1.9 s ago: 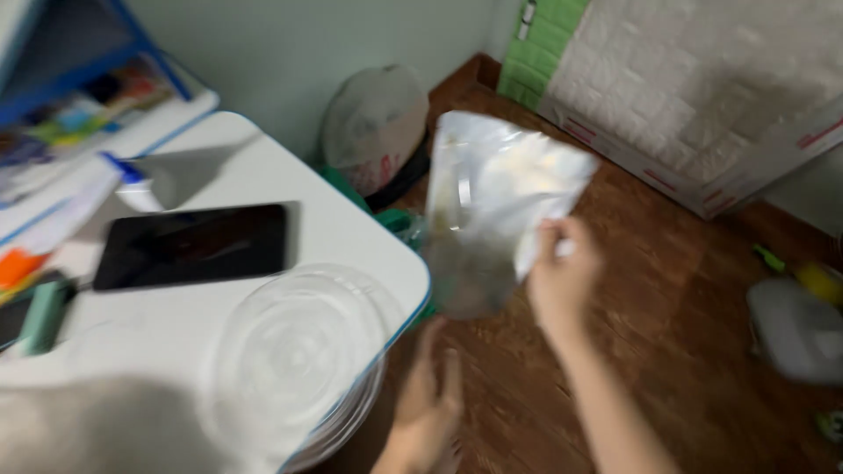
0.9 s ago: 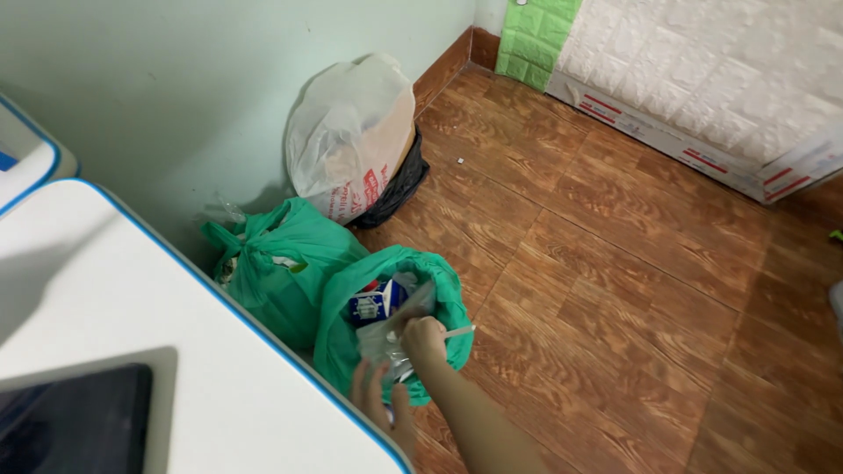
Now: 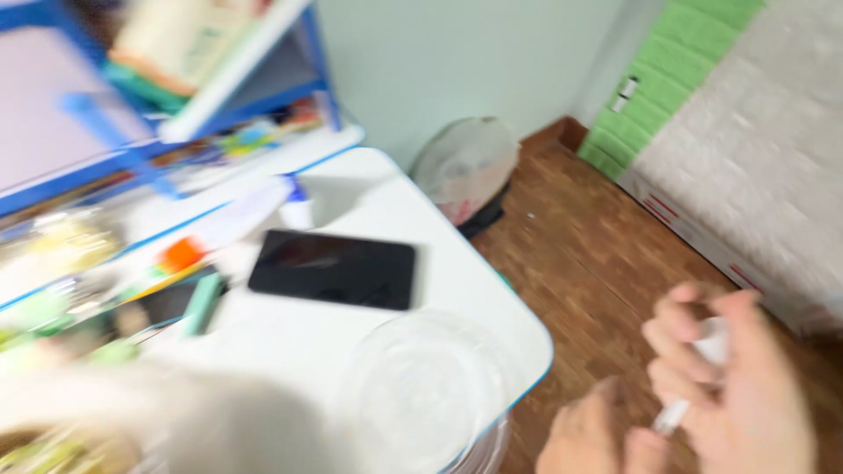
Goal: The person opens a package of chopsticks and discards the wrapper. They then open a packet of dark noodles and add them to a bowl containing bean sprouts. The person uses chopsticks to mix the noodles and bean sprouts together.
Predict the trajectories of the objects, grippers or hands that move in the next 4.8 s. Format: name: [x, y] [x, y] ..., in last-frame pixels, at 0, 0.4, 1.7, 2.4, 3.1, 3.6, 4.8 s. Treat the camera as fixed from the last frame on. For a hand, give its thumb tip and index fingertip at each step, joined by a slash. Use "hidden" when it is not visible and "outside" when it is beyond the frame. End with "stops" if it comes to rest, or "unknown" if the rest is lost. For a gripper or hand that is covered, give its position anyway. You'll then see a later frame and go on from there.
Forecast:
white plastic spoon: [695, 375] [530, 407] hidden hidden hidden hidden hidden
pair of wooden chopsticks: hidden outside outside outside outside outside [343, 405]
bean sprouts and dark noodles: [55, 454] [55, 454] [55, 454] [55, 454] outside outside [217, 450]
left hand: [656, 431]/[614, 388] outside outside [128, 378]/[152, 334] [148, 383]/[151, 361] [167, 372]/[173, 325] [161, 365]/[169, 376]
right hand: [734, 290]/[679, 304] [533, 243]/[532, 259] outside [250, 462]/[281, 423] [374, 422]/[395, 412] [346, 417]/[369, 412] [392, 324]/[400, 359]

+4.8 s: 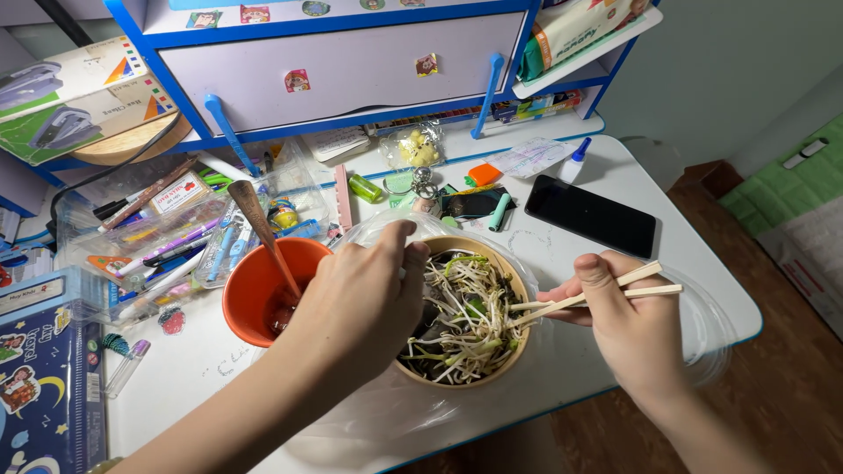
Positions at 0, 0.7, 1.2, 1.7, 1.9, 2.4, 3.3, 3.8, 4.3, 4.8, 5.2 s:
pair of wooden chopsticks: [595, 296] [626, 300] [626, 327] [582, 310] [591, 302] [579, 269] [598, 298] [637, 311] [598, 304] [604, 301] [584, 319]
left hand: [422, 245]/[405, 259] [424, 242]/[404, 258] [422, 237]/[402, 259] [424, 238]/[402, 261] [423, 237]/[407, 263] [402, 231]/[397, 254] [397, 229]/[401, 244] [395, 230]/[395, 252] [397, 226]/[406, 229] [399, 233]/[413, 232] [403, 236]/[420, 232]
right hand: [585, 257]/[565, 292] [584, 268]/[572, 282] [596, 325]/[584, 318] [548, 300]/[547, 306] [567, 282]/[558, 287] [556, 242]/[566, 265] [605, 261]/[586, 289] [591, 288]/[583, 297] [601, 273]/[585, 294] [579, 274]/[570, 289] [553, 299]/[554, 315]

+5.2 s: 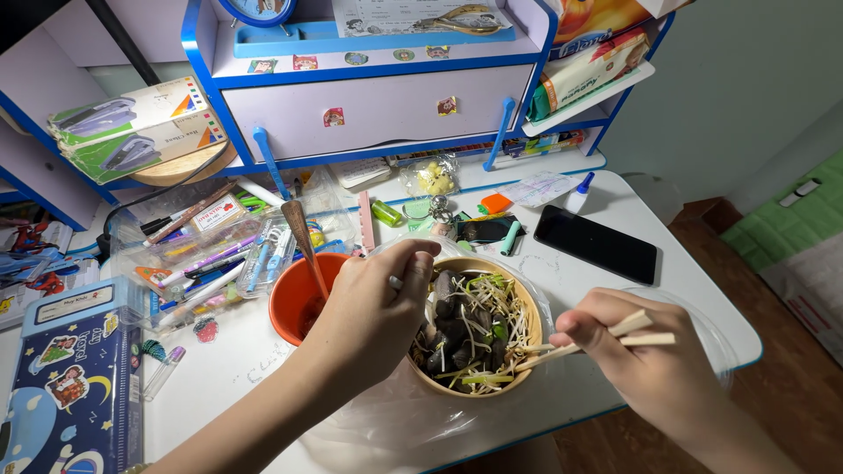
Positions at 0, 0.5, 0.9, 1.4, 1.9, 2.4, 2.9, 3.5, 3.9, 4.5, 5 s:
white plastic spoon: [412, 295] [409, 287] [411, 287] [407, 288] [409, 288] [395, 283] [399, 282] [403, 281] [404, 285] hidden hidden
pair of wooden chopsticks: [593, 344] [626, 331] [568, 350] [632, 315] [583, 288] [581, 285] [627, 280] [579, 294] [583, 277] [591, 300] [601, 319]
left hand: [428, 259]/[441, 256] [415, 244]/[421, 251] [417, 248]/[425, 257] [412, 245]/[418, 255] [411, 248]/[415, 260] [414, 258]/[413, 272] [418, 255]/[416, 273] [419, 253]/[416, 279] [420, 257]/[418, 279] [420, 257]/[413, 281] [420, 258]/[408, 289]
right hand: [564, 323]/[564, 339] [613, 297]/[608, 318] [555, 323]/[547, 322] [648, 278]/[627, 296] [568, 285]/[563, 295] [593, 244]/[580, 272] [619, 243]/[614, 269] [562, 261]/[565, 290] [583, 228]/[582, 266] [575, 274]/[561, 277] [609, 286]/[594, 312]

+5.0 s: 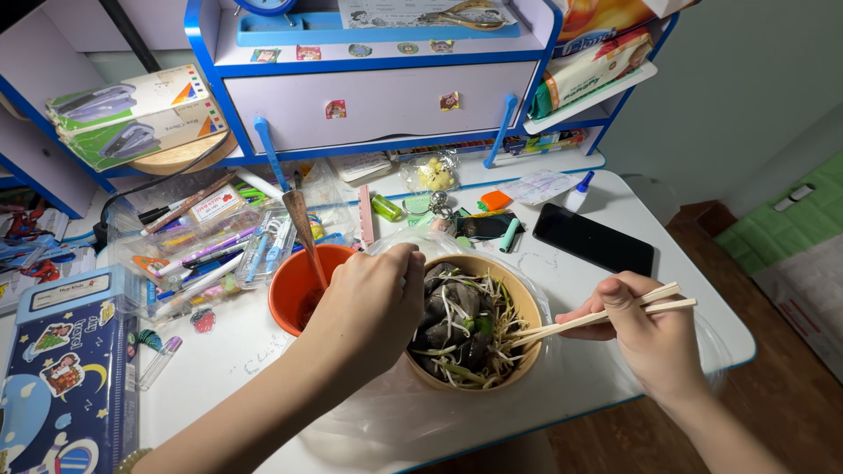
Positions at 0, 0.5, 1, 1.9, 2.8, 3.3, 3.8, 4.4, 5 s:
pair of wooden chopsticks: [599, 317] [634, 308] [594, 330] [633, 342] [605, 322] [609, 348] [613, 338] [621, 346] [579, 359]
left hand: [421, 255]/[408, 286] [416, 255]/[413, 269] [430, 267]/[419, 286] [448, 296]/[434, 311] [449, 288]/[440, 298] [444, 282]/[432, 300] [453, 282]/[460, 276] [447, 279]/[437, 292] [442, 274]/[439, 267]
right hand: [608, 285]/[592, 310] [628, 282]/[621, 290] [598, 301]/[580, 320] [647, 306]/[624, 332] [599, 293]/[587, 319] [584, 334]/[591, 348] [617, 309]/[600, 337] [656, 320]/[631, 343] [566, 331]/[571, 355]

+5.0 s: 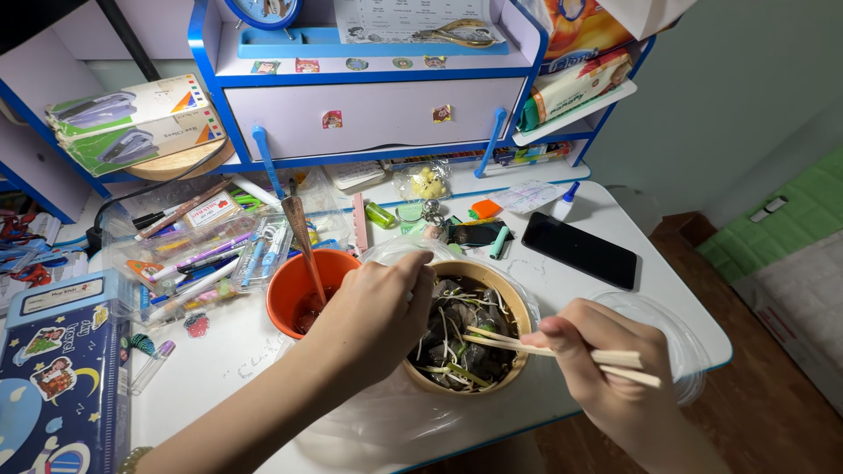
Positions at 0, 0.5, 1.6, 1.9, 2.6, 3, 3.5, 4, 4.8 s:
white plastic spoon: hidden hidden hidden hidden [400, 271] [398, 275] [418, 295] stops
pair of wooden chopsticks: [560, 353] [546, 326] [576, 285] [563, 288] [547, 277] [556, 279] [568, 283] [514, 319] [531, 341]
left hand: [430, 273]/[427, 266] [438, 283]/[410, 290] [428, 268]/[423, 269] [425, 263]/[419, 265] [419, 242]/[419, 241] [418, 246]/[418, 248] [442, 260]/[439, 247] [444, 266]/[439, 256] [440, 260]/[433, 265]
right hand: [548, 326]/[552, 350] [529, 294]/[544, 326] [591, 230]/[572, 264] [576, 241]/[557, 276] [563, 235]/[543, 272] [557, 233]/[540, 272] [595, 238]/[574, 252] [495, 297]/[496, 308] [524, 314]/[510, 310]

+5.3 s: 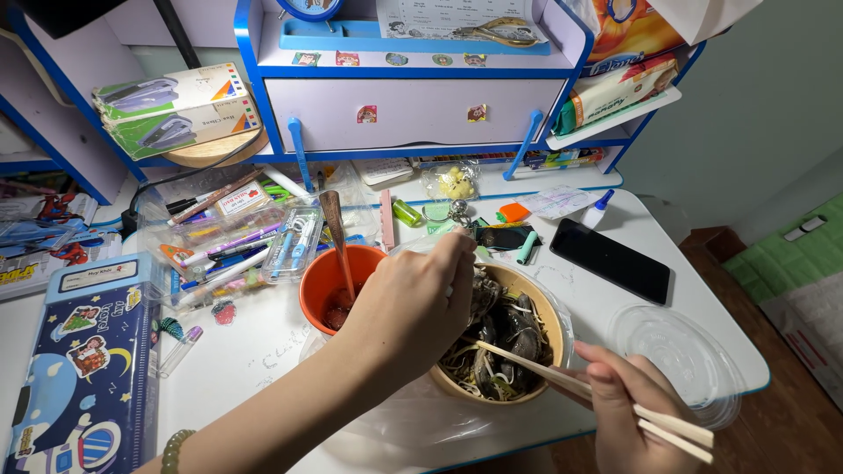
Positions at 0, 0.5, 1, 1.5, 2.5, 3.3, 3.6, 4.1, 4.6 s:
white plastic spoon: [450, 292] [454, 288] [426, 266] [441, 287] [432, 293] [455, 301] [469, 294] [459, 300] [465, 316]
pair of wooden chopsticks: [584, 390] [612, 393] [584, 340] [582, 304] [601, 369] [600, 307] [601, 308] [618, 337] [614, 294]
left hand: [470, 256]/[461, 262] [463, 256]/[458, 259] [442, 236]/[448, 239] [458, 256]/[457, 264] [454, 266]/[450, 273] [462, 261]/[468, 266] [477, 260]/[474, 270] [464, 263]/[459, 277] [482, 274]/[466, 291]
right hand: [596, 361]/[584, 349] [652, 361]/[628, 351] [617, 311]/[594, 304] [584, 275]/[569, 275] [567, 375]/[534, 350] [632, 275]/[607, 266] [634, 275]/[611, 266] [614, 325]/[589, 321] [597, 268]/[572, 270]

